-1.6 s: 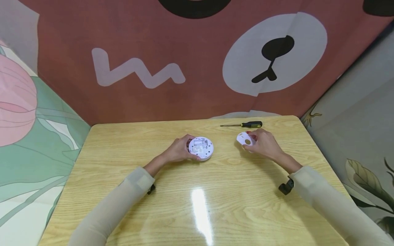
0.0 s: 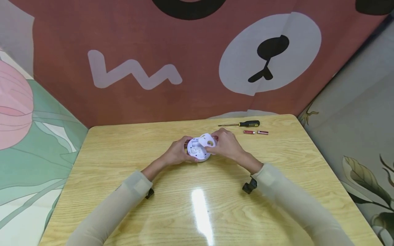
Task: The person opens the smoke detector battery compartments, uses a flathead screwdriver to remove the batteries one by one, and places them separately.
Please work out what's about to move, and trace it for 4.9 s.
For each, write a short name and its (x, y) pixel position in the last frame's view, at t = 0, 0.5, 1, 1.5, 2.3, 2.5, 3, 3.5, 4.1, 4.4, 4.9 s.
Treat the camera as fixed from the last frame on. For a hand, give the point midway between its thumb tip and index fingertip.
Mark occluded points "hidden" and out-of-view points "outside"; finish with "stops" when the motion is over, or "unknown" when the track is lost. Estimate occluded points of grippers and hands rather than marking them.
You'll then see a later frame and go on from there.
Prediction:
white smoke detector cover plate: (207, 141) (201, 142) (199, 144) stops
left hand: (198, 150) (198, 150) (198, 150) (198, 149) (198, 147) (197, 145) (197, 144) (197, 143) (196, 141) stops
right hand: (210, 144) (205, 145) (203, 149) (201, 150) (208, 144) stops

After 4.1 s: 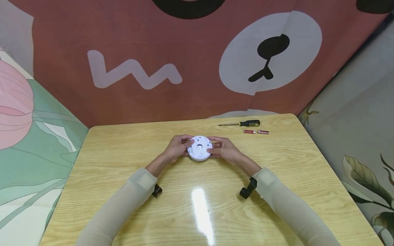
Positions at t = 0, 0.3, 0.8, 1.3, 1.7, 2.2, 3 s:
round white smoke detector: (199, 149) (200, 148) (199, 148) (201, 147) (202, 143) stops

